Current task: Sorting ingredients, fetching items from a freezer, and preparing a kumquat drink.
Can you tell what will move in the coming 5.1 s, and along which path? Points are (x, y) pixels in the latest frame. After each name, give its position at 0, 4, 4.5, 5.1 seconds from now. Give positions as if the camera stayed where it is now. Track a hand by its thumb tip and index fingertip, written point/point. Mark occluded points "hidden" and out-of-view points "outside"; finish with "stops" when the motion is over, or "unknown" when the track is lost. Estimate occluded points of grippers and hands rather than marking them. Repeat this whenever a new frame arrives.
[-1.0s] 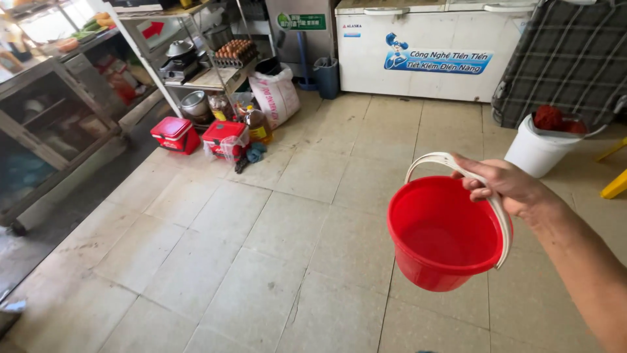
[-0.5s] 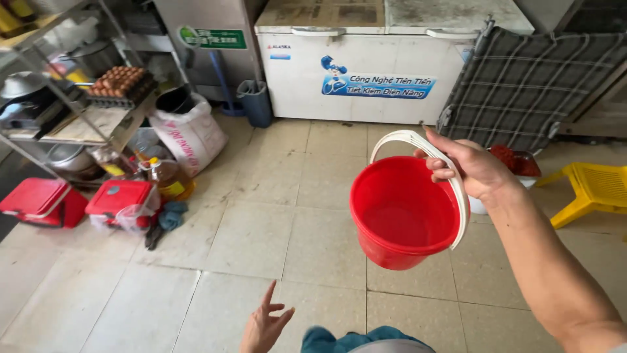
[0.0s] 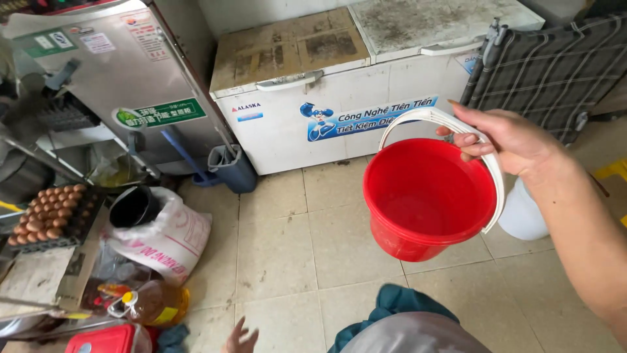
cardboard-covered chest freezer lid: (289, 51) (176, 98) hidden hidden
left hand: (258, 333)/(241, 320) (182, 162)/(180, 159) unknown
right hand: (457, 109)/(439, 132) (319, 162)/(330, 158) outside outside

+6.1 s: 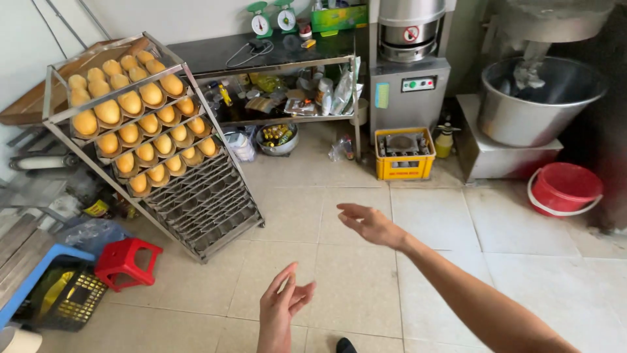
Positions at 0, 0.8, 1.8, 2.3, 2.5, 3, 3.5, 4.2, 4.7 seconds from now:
black power bank: (258, 44) (258, 44) (325, 78) (318, 79) (305, 72) (286, 50) (286, 51) (289, 48) (286, 53)
grey charging cable: (245, 53) (245, 53) (245, 53) (245, 53) (245, 53) (245, 53) (245, 53) (245, 53) (281, 42)
left hand: (294, 277)/(296, 266) (276, 106)/(273, 107) (295, 89)/(296, 90) (296, 89)/(298, 91) (294, 74)/(292, 80) (284, 50)/(282, 49) (281, 47)/(281, 52) (287, 50)/(289, 41) (288, 53)/(284, 44)
right hand: (345, 219)/(340, 207) (317, 64)/(314, 62) (324, 86)/(333, 77) (319, 91)/(326, 80) (305, 82)/(311, 69) (286, 56)/(291, 30) (281, 55)/(291, 32) (289, 57)/(304, 43) (299, 50)/(296, 57)

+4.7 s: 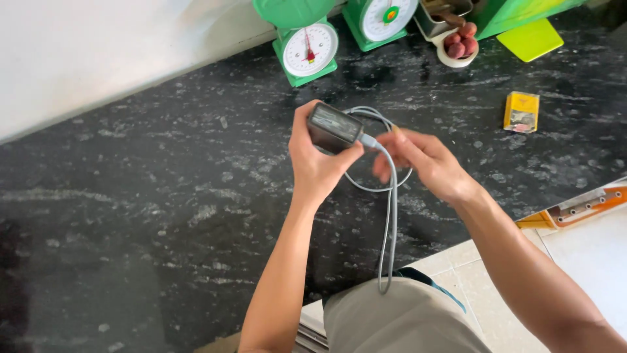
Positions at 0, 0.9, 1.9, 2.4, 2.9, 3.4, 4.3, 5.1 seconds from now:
black power bank: (334, 127) (348, 107) (371, 115) (371, 116) (375, 117) (387, 120) (405, 120) hidden
grey charging cable: (392, 191) (415, 201) (425, 204) (424, 207) (425, 211) (427, 212) (398, 190) (398, 190)
left hand: (359, 149)/(333, 108) (379, 122)/(335, 100) (397, 133)/(349, 101) (395, 135)/(349, 103) (397, 136)/(355, 106) (397, 135)/(363, 105) (382, 144)/(385, 108) (366, 123)/(373, 96)
right hand: (398, 135)/(372, 143) (398, 126)/(380, 148) (403, 122)/(404, 166) (402, 125)/(406, 171) (406, 128)/(405, 170) (424, 125)/(404, 172) (470, 183)/(464, 178) outside

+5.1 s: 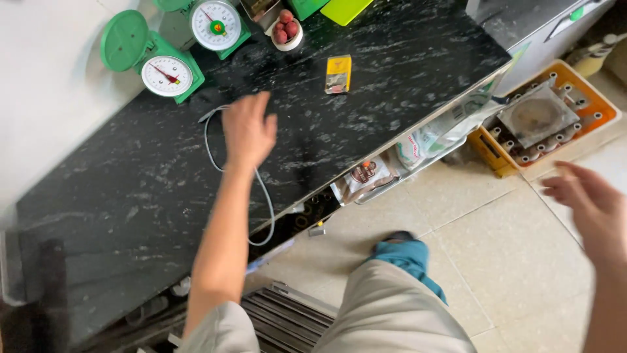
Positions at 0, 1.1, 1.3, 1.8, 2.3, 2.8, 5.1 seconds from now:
left hand: (272, 121)/(267, 96) outside outside outside outside outside outside
right hand: (565, 175)/(561, 164) outside outside outside outside outside unknown

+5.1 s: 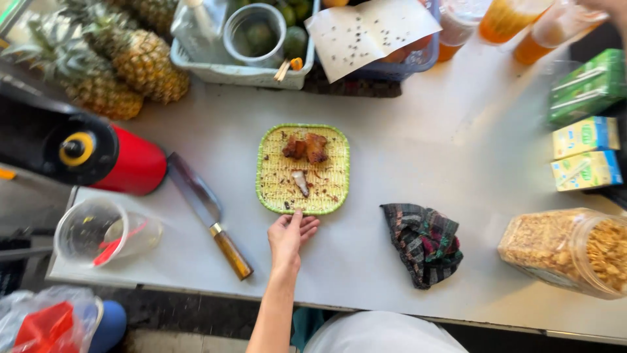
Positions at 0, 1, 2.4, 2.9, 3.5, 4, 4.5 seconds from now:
yellow-green square plate with food: (303, 169) (410, 165) stops
clear plastic cup of tea: (455, 29) (436, 80) (397, 271) (395, 295) stops
clear plastic cup lid: (464, 8) (444, 58) (406, 230) (485, 239) stops
lidded plastic cup of pulpy orange drink: (512, 17) (593, 189) stops
left hand: (296, 211)/(300, 216) (276, 274)/(277, 266) (401, 264)/(385, 219) (336, 187)/(338, 159) (321, 64)/(319, 56) (336, 96)/(337, 95) (272, 166)/(296, 158)
right hand: (468, 35)/(501, 4) (431, 91)/(445, 28) (367, 266)/(387, 215) (500, 247)/(520, 233) (501, 261)/(512, 238) (390, 107)/(393, 87) (362, 80)/(370, 86)

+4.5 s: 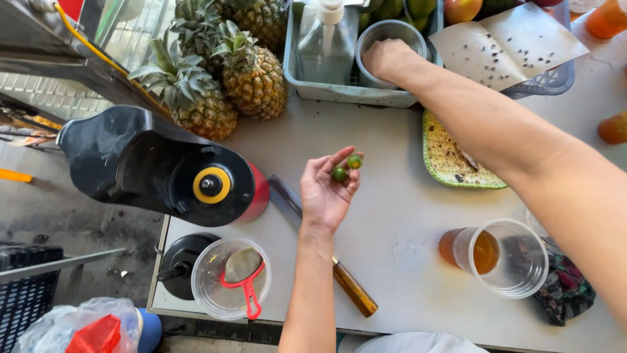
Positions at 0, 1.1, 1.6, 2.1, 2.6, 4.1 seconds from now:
large knife with wooden handle: (338, 267) hidden hidden hidden (378, 215) (407, 230)
handful of green kumquats: (346, 168) (307, 193) (313, 207) (320, 221) (326, 234) (352, 218)
left hand: (327, 159)/(349, 147) (302, 174)/(300, 156) unknown
right hand: (379, 65)/(387, 70) (340, 170)/(331, 174) unknown

